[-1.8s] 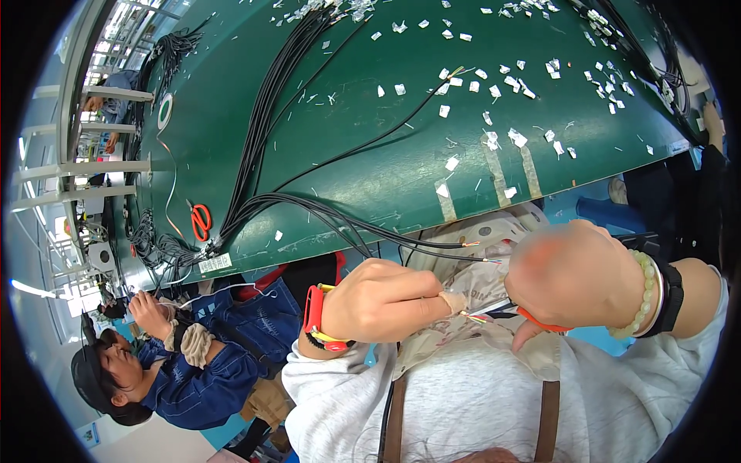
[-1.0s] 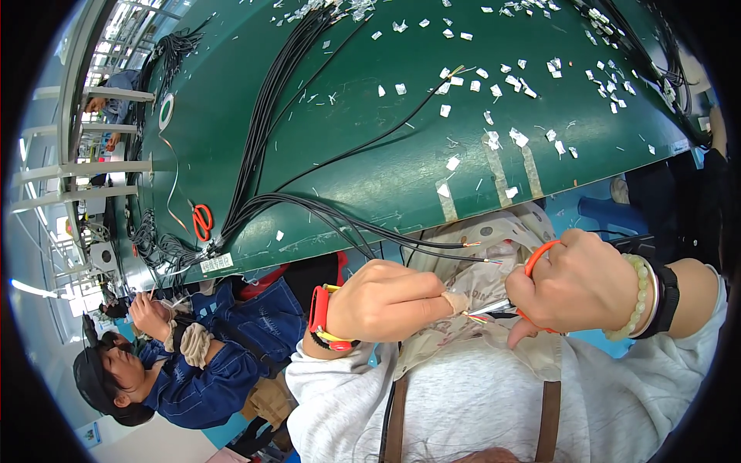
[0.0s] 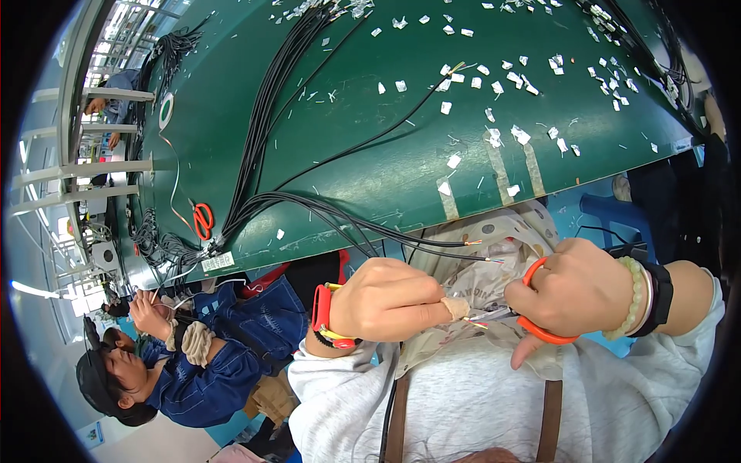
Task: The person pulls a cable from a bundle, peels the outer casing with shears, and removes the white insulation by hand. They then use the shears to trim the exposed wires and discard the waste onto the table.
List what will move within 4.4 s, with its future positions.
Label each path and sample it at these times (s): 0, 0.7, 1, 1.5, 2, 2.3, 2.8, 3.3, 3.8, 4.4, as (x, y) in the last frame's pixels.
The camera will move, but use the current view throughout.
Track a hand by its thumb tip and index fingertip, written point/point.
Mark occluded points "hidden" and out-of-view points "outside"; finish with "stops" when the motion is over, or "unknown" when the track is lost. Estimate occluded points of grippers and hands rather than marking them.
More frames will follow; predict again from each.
orange-handled shears: (523, 308) (527, 312) (531, 329) (522, 315) (547, 250) (528, 222) (562, 245) (556, 235) (557, 243) (546, 251)
black cable: (347, 222) (346, 222) (346, 223) (349, 221) (349, 220) (353, 224) (361, 228) (363, 230) (360, 232) (357, 234)
left hand: (441, 315)/(458, 299) (437, 313)/(461, 292) (438, 317)/(460, 302) (433, 320)/(450, 307) (464, 266)/(474, 262) (466, 272)/(482, 277) (498, 252)/(505, 237) (487, 248)/(492, 238) (489, 252)/(493, 239) (489, 260)/(498, 244)
right hand: (517, 364)/(551, 299) (513, 358)/(552, 302) (518, 378)/(532, 337) (514, 355)/(514, 334) (497, 272)/(492, 235) (484, 249)/(483, 236) (526, 312)/(541, 219) (537, 232)/(571, 194) (534, 241)/(571, 200) (521, 274)/(565, 204)

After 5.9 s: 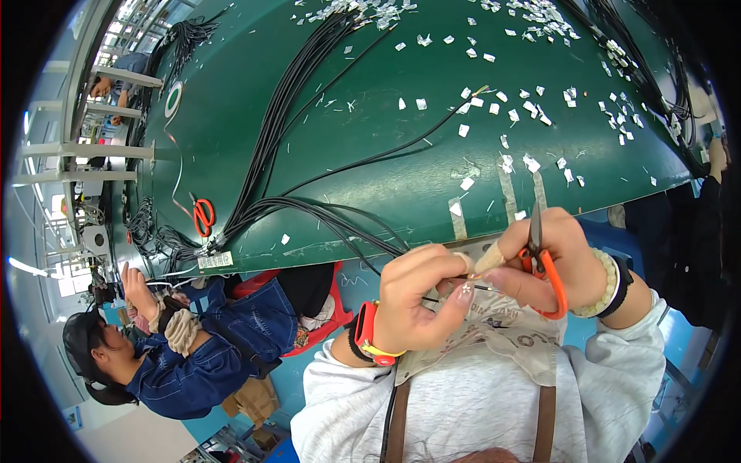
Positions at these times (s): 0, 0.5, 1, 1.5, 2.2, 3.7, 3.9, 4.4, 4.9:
orange-handled shears: (541, 257) (526, 253) (523, 244) (521, 239) (496, 203) (501, 254) (500, 251) (581, 160) (600, 191)
black cable: (359, 211) (357, 193) (357, 194) (359, 194) (354, 183) (365, 188) (364, 186) (394, 183) (394, 183)
black cable: (303, 109) (303, 109) (303, 109) (303, 109) (303, 109) (303, 109) (303, 109) (303, 109) (348, 95)
left hand: (465, 277)/(469, 268) (456, 283)/(454, 269) (456, 281)/(451, 270) (461, 277)/(458, 263) (455, 245)/(450, 240) (458, 241)/(458, 235) (461, 242)/(460, 239) (382, 149)/(379, 138) (355, 103)/(343, 100)
right hand: (492, 279)/(497, 269) (480, 278)/(498, 268) (476, 272)/(497, 258) (473, 263)/(493, 256) (458, 227)/(469, 229) (505, 210)/(502, 283) (513, 216)/(499, 283) (579, 158)/(574, 135) (590, 193)/(591, 156)

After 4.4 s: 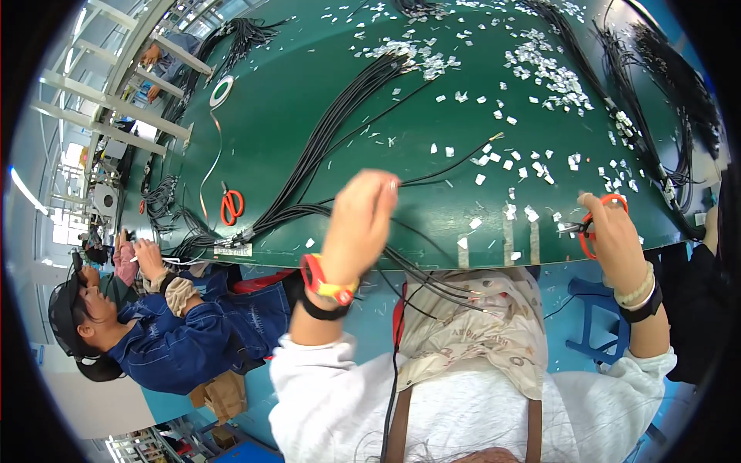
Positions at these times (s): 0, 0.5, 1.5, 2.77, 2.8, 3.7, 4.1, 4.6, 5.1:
orange-handled shears: (587, 228) (602, 261) (530, 190) (547, 252) (545, 253) (511, 279) (568, 251) (562, 238) (554, 231)
black cable: (350, 135) (371, 131) (364, 208) (401, 211) (402, 211) (394, 221) (397, 211) (434, 187) (440, 185)
left hand: (393, 189)/(392, 178) (377, 138)/(367, 134) (479, 215)/(487, 209) (511, 240)/(510, 234) (511, 242)/(509, 236) (489, 265)/(486, 260) (486, 257)/(486, 257) (538, 231)/(539, 224) (532, 230)/(533, 224)
right hand: (585, 226)/(584, 202) (591, 262)/(598, 225) (503, 202)/(517, 166) (520, 295)/(532, 203) (516, 297)/(529, 206) (481, 332)/(483, 250) (525, 272)/(541, 240) (565, 234)/(559, 224) (550, 234)/(553, 232)

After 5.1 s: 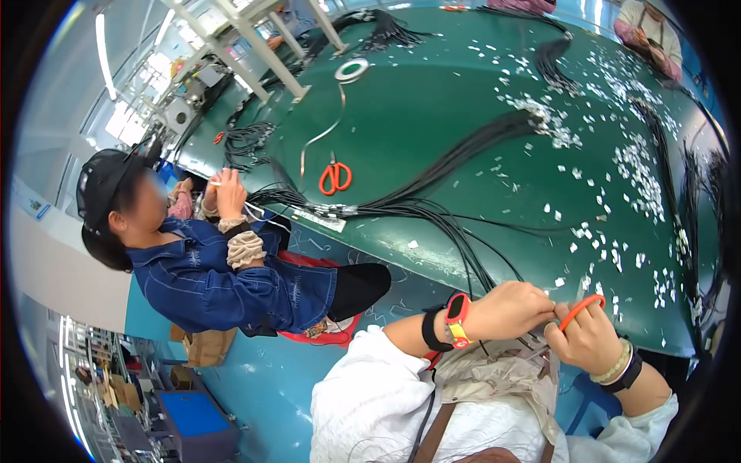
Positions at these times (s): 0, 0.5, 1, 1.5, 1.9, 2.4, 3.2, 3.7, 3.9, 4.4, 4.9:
orange-handled shears: (564, 325) (545, 325) (524, 325) (495, 345) (497, 342) (505, 334) (514, 344) (519, 402) (519, 404) (515, 410) (521, 413)
black cable: (480, 240) (458, 241) (430, 244) (428, 252) (426, 252) (426, 253) (424, 252) (427, 255) (429, 255) (429, 258) (434, 260)
left hand: (544, 317)/(547, 311) (523, 321)/(527, 316) (484, 327)/(482, 323) (469, 342)/(469, 337) (462, 343)/(466, 339) (465, 343)/(465, 342) (474, 338)/(465, 353) (485, 353)/(491, 366) (481, 359)/(493, 368) (469, 364)/(485, 363) (476, 366)/(484, 356)
right hand: (559, 327)/(562, 325) (542, 335)/(543, 326) (509, 330)/(519, 315) (496, 346)/(495, 330) (495, 349)/(492, 326) (486, 365)/(486, 356) (486, 361)/(489, 359) (499, 408)/(495, 413) (496, 410)/(499, 418) (513, 405)/(494, 439) (488, 450)/(502, 414)

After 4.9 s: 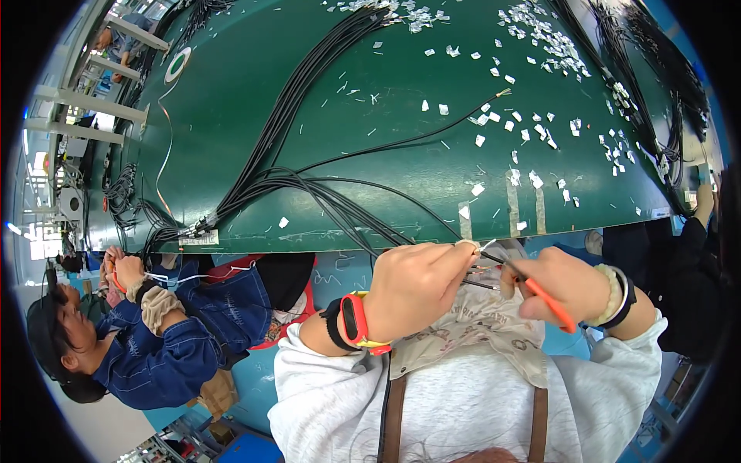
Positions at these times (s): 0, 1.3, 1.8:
right hand: (522, 330)/(513, 291) (485, 324)/(526, 274) (487, 328)/(532, 282)

